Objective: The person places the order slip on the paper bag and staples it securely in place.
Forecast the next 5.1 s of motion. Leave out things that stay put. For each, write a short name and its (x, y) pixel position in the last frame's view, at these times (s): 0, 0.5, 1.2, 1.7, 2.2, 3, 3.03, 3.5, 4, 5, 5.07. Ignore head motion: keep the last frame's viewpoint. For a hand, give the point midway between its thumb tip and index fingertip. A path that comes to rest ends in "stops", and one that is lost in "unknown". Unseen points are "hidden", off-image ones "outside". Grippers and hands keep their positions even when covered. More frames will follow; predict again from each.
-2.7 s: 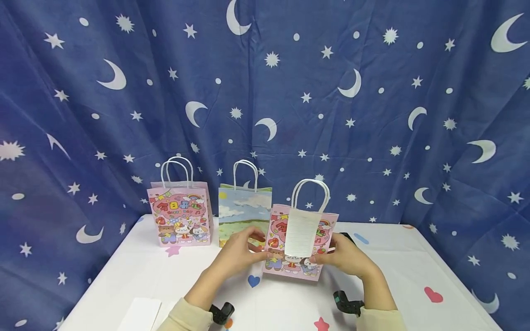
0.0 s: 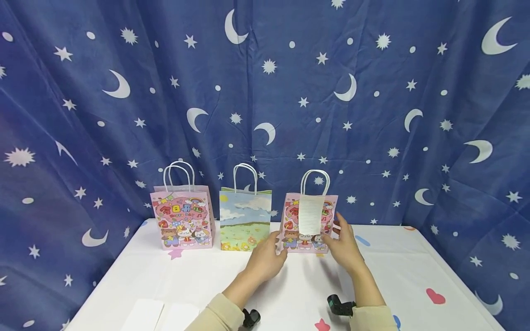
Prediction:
paper bag with meadow and sky print: (245, 220) (245, 220) (245, 220) (245, 221) (246, 223) (255, 244) (256, 245) (270, 264) (276, 272) stops
left hand: (282, 240) (261, 233) (224, 225) (222, 225) (224, 225) (227, 248) (227, 250) (241, 266) (248, 273) (265, 241) (266, 243)
right hand: (330, 224) (329, 213) (280, 227) (268, 231) (266, 231) (281, 249) (282, 250) (301, 268) (308, 277) (289, 240) (287, 240)

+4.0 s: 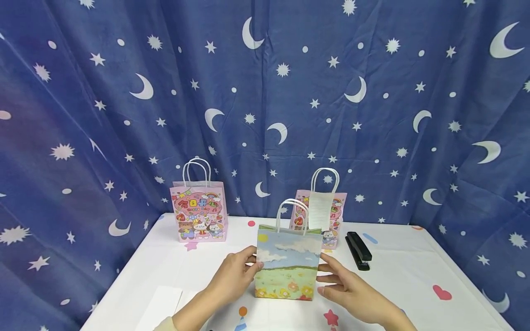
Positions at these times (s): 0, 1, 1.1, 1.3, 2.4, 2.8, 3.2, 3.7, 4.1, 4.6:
white order slip: (190, 302) (190, 302) (190, 302) (190, 302) (190, 302) (190, 302) (190, 302) (190, 302) (190, 302) (211, 304)
left hand: (261, 264) (277, 233) (278, 235) (278, 238) (277, 238) (274, 233) (255, 237) (232, 263) (209, 288) (200, 303)
right hand: (318, 269) (300, 234) (298, 234) stops

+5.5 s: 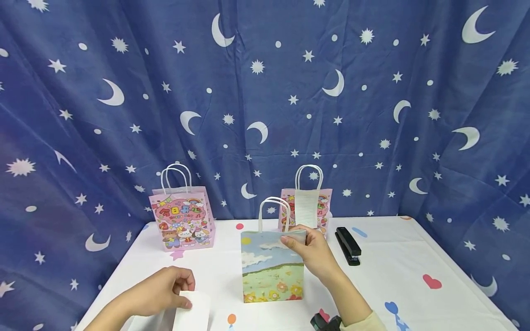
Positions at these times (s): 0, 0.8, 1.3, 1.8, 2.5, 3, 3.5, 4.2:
white order slip: (192, 313) (230, 281) (248, 263) (257, 261) (272, 257) (269, 254) stops
left hand: (191, 300) (227, 261) (241, 248) (250, 238) (266, 238) stops

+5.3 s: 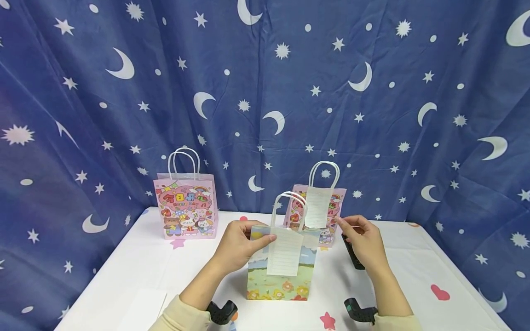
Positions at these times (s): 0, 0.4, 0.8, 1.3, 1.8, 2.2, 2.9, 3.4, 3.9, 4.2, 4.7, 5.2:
black stapler: (354, 249) (354, 249) (355, 249) (354, 249) (353, 247) (358, 241) (371, 212) (363, 209) (344, 216) (349, 218) (321, 227) (302, 233)
right hand: (338, 219) (351, 228) (359, 236) (361, 242) (355, 242) (363, 234) (366, 211) (354, 209) (333, 219) (334, 220) (307, 231) (291, 236)

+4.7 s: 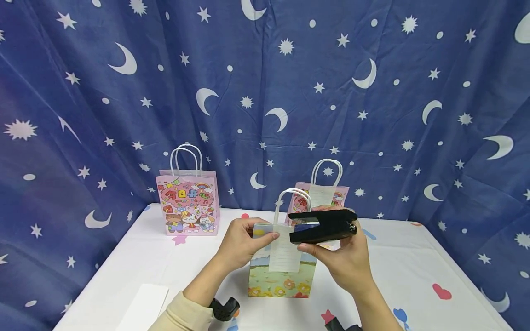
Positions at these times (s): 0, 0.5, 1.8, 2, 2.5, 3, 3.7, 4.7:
black stapler: (324, 225) (305, 231) (292, 225) stops
left hand: (277, 234) (277, 235) (277, 235) (277, 235) (283, 237) (287, 241) stops
right hand: (310, 229) (293, 234) (285, 232) (285, 233) (283, 234) (285, 234) (284, 230) (285, 229)

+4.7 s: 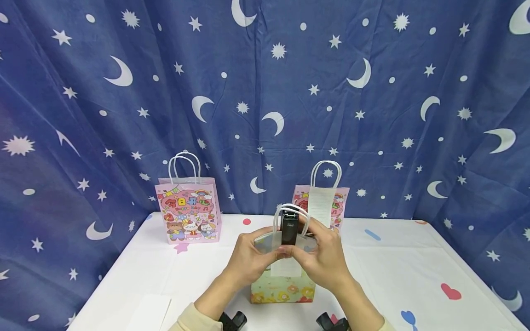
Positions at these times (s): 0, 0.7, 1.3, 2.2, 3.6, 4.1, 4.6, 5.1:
black stapler: (289, 231) (292, 231) (293, 231) (304, 224) (362, 194) (371, 193) (368, 207) (363, 225)
left hand: (288, 242) (288, 245) (278, 232) (279, 231) (277, 239) stops
right hand: (284, 232) (285, 238) (288, 236) (298, 226) (354, 194) (373, 190) (372, 203) (366, 219)

